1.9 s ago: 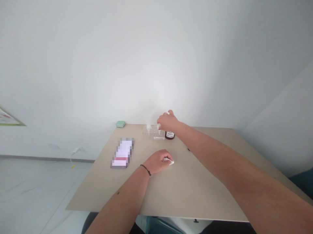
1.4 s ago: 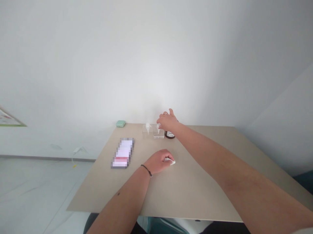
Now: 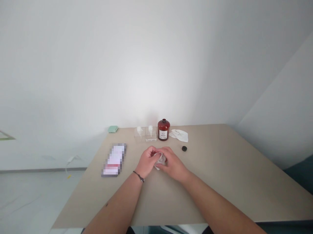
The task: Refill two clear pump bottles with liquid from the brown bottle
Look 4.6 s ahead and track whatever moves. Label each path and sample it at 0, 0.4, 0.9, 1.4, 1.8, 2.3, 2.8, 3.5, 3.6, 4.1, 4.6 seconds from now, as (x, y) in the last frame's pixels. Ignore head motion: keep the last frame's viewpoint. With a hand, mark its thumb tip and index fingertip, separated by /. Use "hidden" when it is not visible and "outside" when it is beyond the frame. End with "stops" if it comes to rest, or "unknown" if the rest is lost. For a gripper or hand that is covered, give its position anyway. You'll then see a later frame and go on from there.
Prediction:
brown bottle with white label: (164, 131) (164, 131) (166, 130) (166, 131) (163, 152) (163, 157) (162, 157) (164, 160) (165, 161) (163, 157) (164, 153)
small crumpled white tissue: (160, 160) (168, 151) (172, 148) (175, 145) (177, 142) (171, 143) (161, 149) (168, 144) (171, 142) (193, 141) (194, 145)
left hand: (161, 152)/(158, 154) (162, 153)/(160, 150) (171, 131)/(161, 121) (171, 132)/(161, 120) (168, 153)/(153, 140) (169, 165)/(158, 147) (170, 163)/(160, 147) (170, 168)/(160, 149) (170, 169)/(161, 149) (167, 162)/(154, 142) (170, 161)/(153, 140)
right hand: (157, 164)/(155, 151) (169, 151)/(170, 148) (172, 148)/(172, 145) (176, 145)/(178, 142) (178, 141)/(178, 137) (171, 142)/(168, 142) (164, 152)/(164, 158) (171, 145)/(170, 144) (174, 141)/(174, 140) (190, 142)/(188, 138) (160, 167)/(167, 141)

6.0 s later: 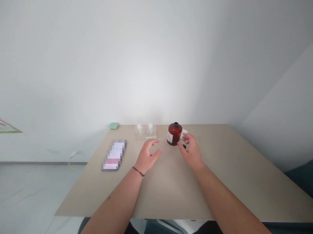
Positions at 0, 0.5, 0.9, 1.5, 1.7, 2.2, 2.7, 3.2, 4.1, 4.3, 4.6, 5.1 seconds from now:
clear square bottle: (140, 132) (140, 132) (139, 132) (135, 128) (150, 145) (164, 157) (162, 156) stops
white pump head: (139, 127) (139, 127) (139, 126) (135, 122) (148, 137) (165, 152) (164, 150) (163, 153) stops
left hand: (160, 150)/(158, 142) (140, 134)/(132, 117) (139, 137)/(136, 120) (138, 133)/(129, 115) (149, 150)/(142, 127) (164, 164)/(161, 143) (166, 165)/(161, 142) (166, 165)/(168, 148) (165, 165)/(168, 148) stops
right hand: (179, 143)/(182, 135) (168, 161)/(168, 162) (168, 160)/(169, 161) (168, 159)/(169, 160) (170, 157)/(171, 158) (174, 152)/(172, 146) (161, 154)/(163, 148) (160, 155)/(162, 150) stops

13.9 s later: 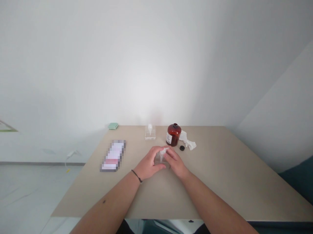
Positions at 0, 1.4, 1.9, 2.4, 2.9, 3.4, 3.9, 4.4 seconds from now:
white pump head: (163, 152) (163, 152) (163, 152) (163, 153) (162, 153) (165, 149) (174, 144) (173, 141)
left hand: (164, 166)/(164, 149) (164, 166)/(164, 149) (164, 166)/(164, 149) (164, 166)/(163, 149) (164, 166)/(164, 148) (165, 167)/(158, 143) stops
right hand: (163, 153)/(160, 152) (162, 155)/(163, 152) (163, 154)/(164, 152) (166, 151)/(164, 152) (165, 153)/(161, 151) (164, 153)/(163, 148) (171, 147)/(171, 142) (171, 144)/(170, 140)

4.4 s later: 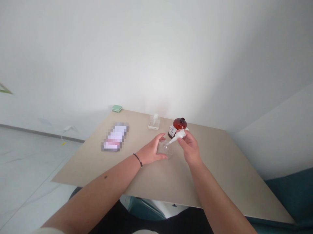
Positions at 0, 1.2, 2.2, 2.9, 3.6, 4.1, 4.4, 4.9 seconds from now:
brown bottle with white label: (178, 128) (178, 128) (178, 128) (180, 135) (183, 145) (181, 147) stops
white pump head: (180, 135) (194, 132) (183, 136) hidden hidden hidden hidden hidden
left hand: (166, 159)/(164, 133) (166, 158)/(164, 135) (165, 158)/(163, 135) (164, 155)/(160, 135) (162, 153)/(160, 137) (164, 156)/(162, 138) stops
right hand: (178, 137)/(177, 134) (192, 134)/(193, 130) (187, 139)/(183, 133) unknown

